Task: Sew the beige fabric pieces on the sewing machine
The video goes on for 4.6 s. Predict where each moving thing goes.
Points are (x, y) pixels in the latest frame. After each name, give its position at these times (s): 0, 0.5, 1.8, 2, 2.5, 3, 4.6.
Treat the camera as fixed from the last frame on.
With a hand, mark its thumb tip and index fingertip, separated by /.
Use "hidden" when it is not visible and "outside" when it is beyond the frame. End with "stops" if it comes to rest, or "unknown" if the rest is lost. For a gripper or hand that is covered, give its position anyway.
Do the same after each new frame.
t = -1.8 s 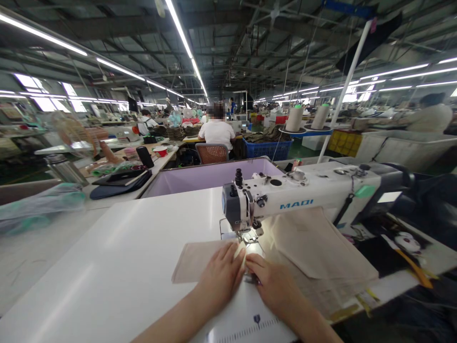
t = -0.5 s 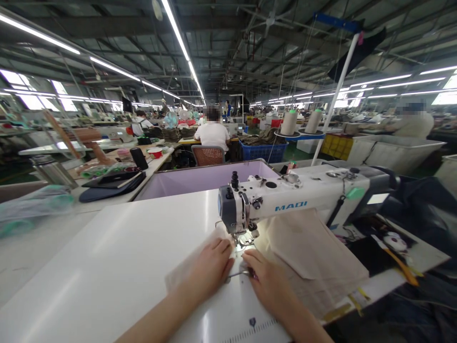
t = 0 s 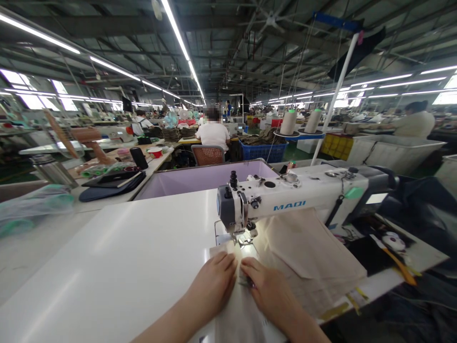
beige fabric piece: (238, 300) (232, 281) hidden hidden hidden hidden hidden
beige fabric piece: (307, 246) (307, 246) (271, 273) (235, 298) (226, 296) (226, 294) (218, 296)
small thread snips: (246, 281) (242, 262) (267, 312) hidden hidden hidden (265, 286)
left hand: (234, 273)/(240, 267) (229, 254)/(234, 254) (239, 293)/(253, 289) (201, 321)/(226, 303) (180, 325)/(205, 302) (186, 333)/(207, 316) (177, 288)/(179, 280)
right hand: (255, 285)/(238, 275) (247, 264)/(235, 260) (248, 314)/(256, 318) outside/(245, 321) outside/(247, 333) (262, 342)/(251, 339) (249, 281)/(250, 282)

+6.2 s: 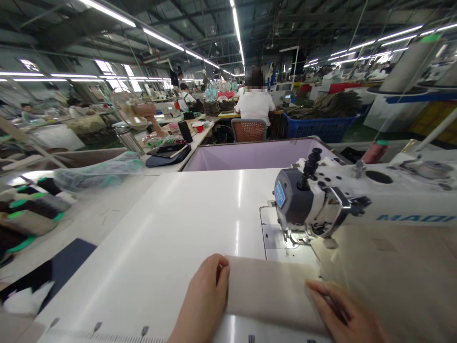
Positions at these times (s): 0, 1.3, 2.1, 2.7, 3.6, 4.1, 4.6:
beige fabric piece: (270, 291) (272, 282) (274, 242) (275, 243) (268, 220) (259, 210) (250, 255)
small thread snips: hidden (315, 295) (293, 279) (291, 275) (292, 263) (298, 276) (298, 288)
left hand: (223, 265)/(228, 272) (238, 272)/(252, 261) (277, 230)/(278, 221) (277, 228)/(278, 220) (282, 252)/(292, 253) (276, 249)/(285, 244) (286, 288)/(301, 278)

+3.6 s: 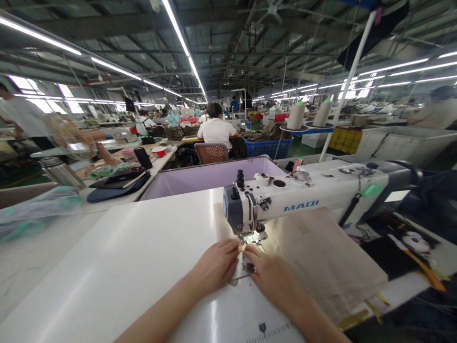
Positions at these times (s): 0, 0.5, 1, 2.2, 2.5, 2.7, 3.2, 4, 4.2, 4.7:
beige fabric piece: (227, 233) (220, 227) (213, 271) (204, 249) (195, 265) (203, 280) (224, 282) (211, 267) stops
small thread snips: (249, 268) (254, 278) (256, 290) (251, 273) (257, 276) (257, 275) (255, 300) (255, 282) stops
left hand: (239, 259)/(248, 258) (236, 258)/(243, 252) (243, 291)/(255, 277) (235, 255)/(242, 243) (226, 265)/(234, 254) (213, 266)/(223, 264) (204, 273)/(209, 273) (242, 267)/(250, 252) stops
right hand: (256, 268)/(241, 258) (261, 283)/(245, 266) (261, 288)/(247, 277) (256, 278)/(247, 271) (261, 280)/(251, 273) (260, 278)/(251, 269) (260, 305)/(246, 295) (259, 284)/(246, 277) stops

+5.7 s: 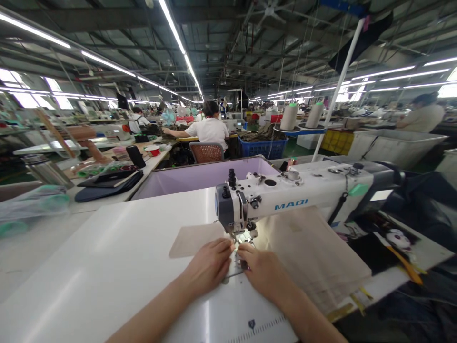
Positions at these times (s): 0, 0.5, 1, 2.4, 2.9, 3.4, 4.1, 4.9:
beige fabric piece: (201, 241) (201, 239) (201, 239) (229, 267) (213, 219) (212, 214) stops
beige fabric piece: (311, 252) (311, 252) (311, 252) (311, 252) (308, 252) (271, 278) (211, 297) (210, 300)
small thread snips: (243, 265) (246, 276) (246, 273) (271, 267) (285, 270) (257, 328) (268, 310) (261, 292)
left hand: (231, 260)/(241, 254) (228, 257)/(238, 247) (227, 256)/(236, 244) (238, 311)/(244, 278) (224, 250)/(224, 237) (243, 318)/(266, 298) (187, 289)/(187, 308) (174, 298)/(173, 317)
right hand: (247, 267)/(237, 263) (251, 279)/(236, 269) (251, 278)/(236, 268) (272, 268)/(265, 264) (287, 269)/(284, 273) (255, 327)/(250, 323) (249, 312)/(252, 318) (247, 290)/(244, 293)

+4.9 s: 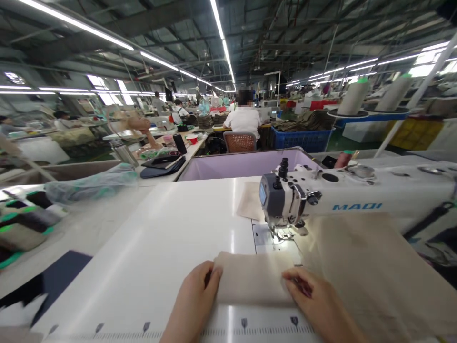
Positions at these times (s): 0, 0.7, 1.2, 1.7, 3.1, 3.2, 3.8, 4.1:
beige fabric piece: (253, 279) (250, 283) (250, 279) (253, 280) (254, 277) (255, 276) (256, 277) (264, 278)
left hand: (218, 268)/(217, 283) (217, 272)/(223, 281) (219, 272)/(226, 273) (219, 269)/(227, 272) (224, 272)/(226, 269) (224, 272)/(225, 270) (224, 274)/(227, 270) (228, 270)/(242, 264)

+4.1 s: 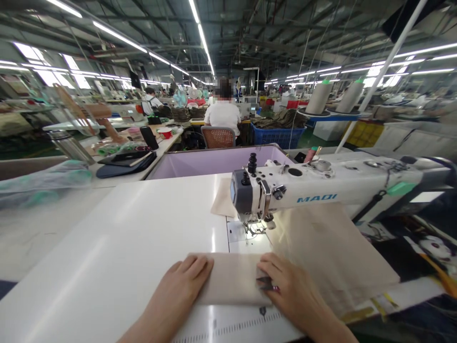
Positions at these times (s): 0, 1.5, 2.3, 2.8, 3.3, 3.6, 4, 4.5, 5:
beige fabric piece: (234, 279) (237, 240) (232, 217) (230, 213) (227, 212) (212, 256) (212, 254) (210, 232) (207, 229)
small thread snips: (266, 283) (251, 263) (252, 252) (254, 259) (253, 260) (255, 271) (255, 268) (252, 243) (251, 260)
left hand: (199, 276)/(215, 266) (240, 225)/(241, 221) (241, 246)/(249, 244) (239, 242)/(249, 236) (239, 241)/(248, 234) (244, 266)/(250, 261) (245, 269)/(252, 259) (240, 240)/(248, 234) (236, 238)/(243, 224)
right hand: (269, 283)/(257, 275) (253, 265)/(250, 263) (252, 252)/(245, 246) (253, 261)/(246, 250) (255, 261)/(245, 249) (256, 274)/(246, 260) (259, 270)/(249, 262) (251, 246)/(249, 243) (253, 263)/(247, 257)

